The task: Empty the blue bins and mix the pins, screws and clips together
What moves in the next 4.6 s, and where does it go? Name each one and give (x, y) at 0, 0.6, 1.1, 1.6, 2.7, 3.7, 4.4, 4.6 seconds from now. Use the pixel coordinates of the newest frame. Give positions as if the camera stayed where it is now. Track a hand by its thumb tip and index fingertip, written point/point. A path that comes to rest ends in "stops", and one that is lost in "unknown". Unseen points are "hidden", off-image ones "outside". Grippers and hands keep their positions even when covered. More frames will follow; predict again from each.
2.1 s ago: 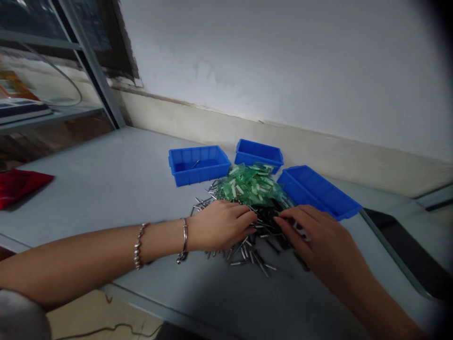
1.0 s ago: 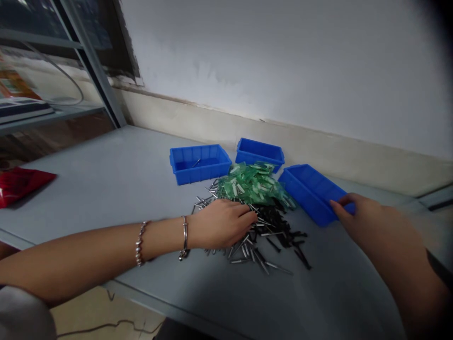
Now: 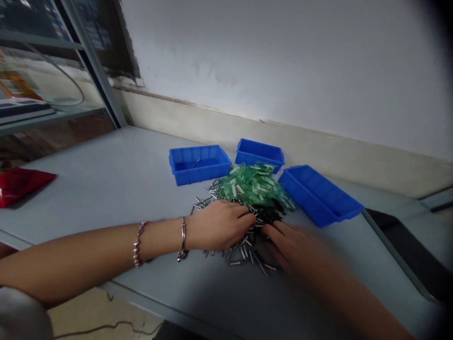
left hand: (249, 229)/(247, 227) (248, 229)/(247, 227) (248, 229)/(247, 227) (251, 233)/(244, 233) (218, 161)/(210, 163) (212, 159)/(203, 165) (249, 234)/(236, 232) (247, 232)/(236, 230)
right hand: (272, 239)/(266, 243) (275, 233)/(269, 241) (274, 232)/(269, 239) (260, 235)/(257, 243) (263, 239)/(252, 224) (260, 251)/(258, 249) (261, 269)/(261, 251) (266, 257)/(261, 251)

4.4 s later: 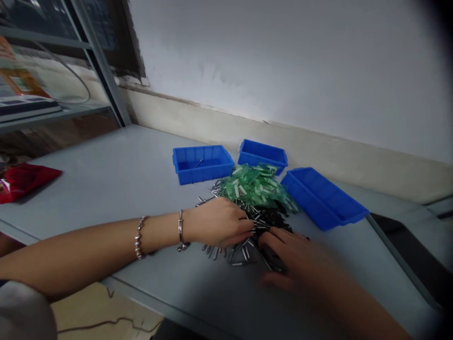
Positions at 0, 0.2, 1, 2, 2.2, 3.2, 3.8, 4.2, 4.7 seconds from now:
silver metal pin: hidden hidden hidden (260, 231) (260, 227) hidden hidden hidden (213, 159)
left hand: (251, 235)/(238, 233) (249, 233)/(238, 230) (248, 233)/(238, 232) (256, 238)/(246, 229) (259, 230)/(248, 226) (211, 169)/(217, 168) (207, 159)/(206, 159) (212, 160)/(207, 161) (212, 161)/(206, 163)
right hand: (263, 270)/(263, 252) (267, 259)/(263, 253) (273, 246)/(261, 248) (272, 231)/(267, 237) (272, 230)/(268, 234) (265, 238)/(258, 232) (262, 246)/(255, 241) (264, 246)/(256, 242) (271, 243)/(257, 243)

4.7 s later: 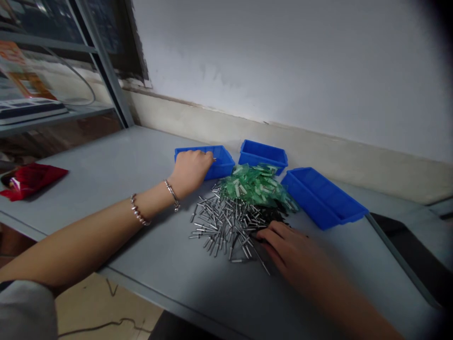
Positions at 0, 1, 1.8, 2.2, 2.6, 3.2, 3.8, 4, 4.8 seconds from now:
left hand: (213, 161)/(207, 163) (254, 230)/(244, 232) (257, 241)/(248, 231) (259, 237)/(248, 230) (258, 238)/(248, 234) (260, 238)/(246, 233) (260, 241)/(257, 233) (260, 236)/(255, 234) (258, 222)/(252, 224)
right hand: (270, 241)/(257, 241) (275, 233)/(262, 231) (268, 234)/(263, 239) (266, 233)/(263, 240) (268, 235)/(262, 243) (263, 234)/(264, 237) (263, 234)/(264, 231) (263, 235)/(262, 228) (270, 229)/(261, 223)

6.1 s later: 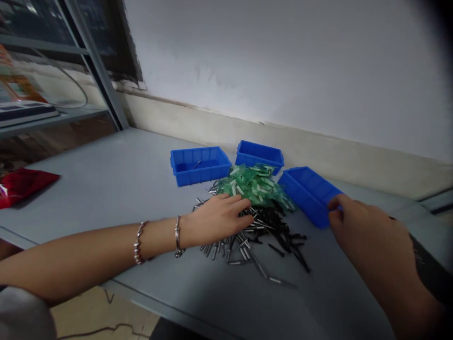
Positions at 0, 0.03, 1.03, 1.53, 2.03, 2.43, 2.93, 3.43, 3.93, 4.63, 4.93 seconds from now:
silver metal pin: hidden hidden hidden (258, 225) (256, 229) (256, 232) (257, 222) (257, 223) (258, 223) (227, 169) hidden
left hand: (245, 218)/(244, 220) (246, 218)/(244, 220) (257, 233)/(256, 232) (256, 227)/(257, 223) (261, 238)/(253, 227) (259, 238)/(250, 231) (255, 227)/(253, 222) (250, 220)/(256, 215) (256, 223)/(247, 220) (222, 169)/(217, 170) (198, 164)/(198, 163)
right hand: (338, 211)/(333, 213) (338, 212)/(333, 213) (268, 230)/(262, 219) (267, 230)/(265, 238) (264, 233)/(261, 239) (262, 235)/(260, 241) (264, 232)/(260, 237) (266, 228)/(261, 235) (265, 228)/(259, 235) (262, 235)/(254, 233) (258, 243)/(255, 238)

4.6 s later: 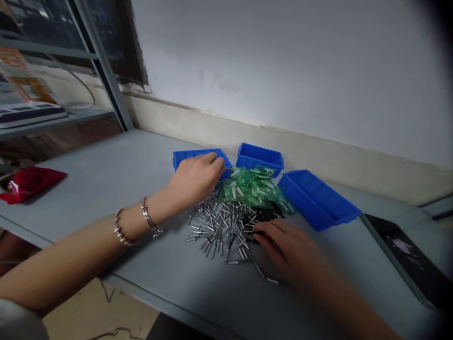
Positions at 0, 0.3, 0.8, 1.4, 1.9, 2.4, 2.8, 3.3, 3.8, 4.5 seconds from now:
left hand: (223, 171)/(217, 171) (200, 165)/(199, 164) (204, 166)/(200, 165) (240, 217)/(240, 210) (236, 222)/(235, 221) (236, 219)/(235, 222) (246, 221)/(241, 226) (244, 215)/(245, 214) (241, 228)/(242, 229) (241, 231)/(242, 232)
right hand: (260, 236)/(252, 233) (256, 243)/(254, 238) (267, 244)/(268, 245) (269, 234)/(267, 239) (278, 247)/(276, 243) (277, 246)/(268, 245) (276, 249)/(269, 249) (275, 252)/(265, 246) (277, 249)/(263, 249) (282, 250)/(263, 251)

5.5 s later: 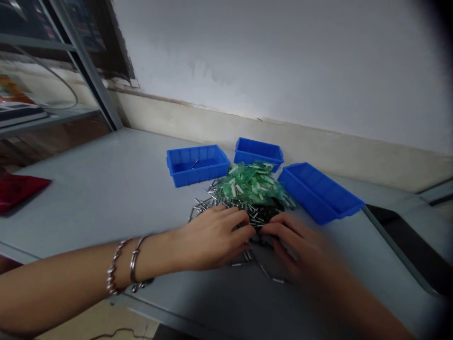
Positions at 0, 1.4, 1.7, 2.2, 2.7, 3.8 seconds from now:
black screw: hidden hidden (257, 236) (288, 224) (306, 207) hidden
right hand: (280, 238)/(260, 235) (265, 243)/(255, 237) (267, 240)/(261, 238) (289, 228)/(281, 221) (308, 212)/(303, 203) (334, 204)/(331, 201)

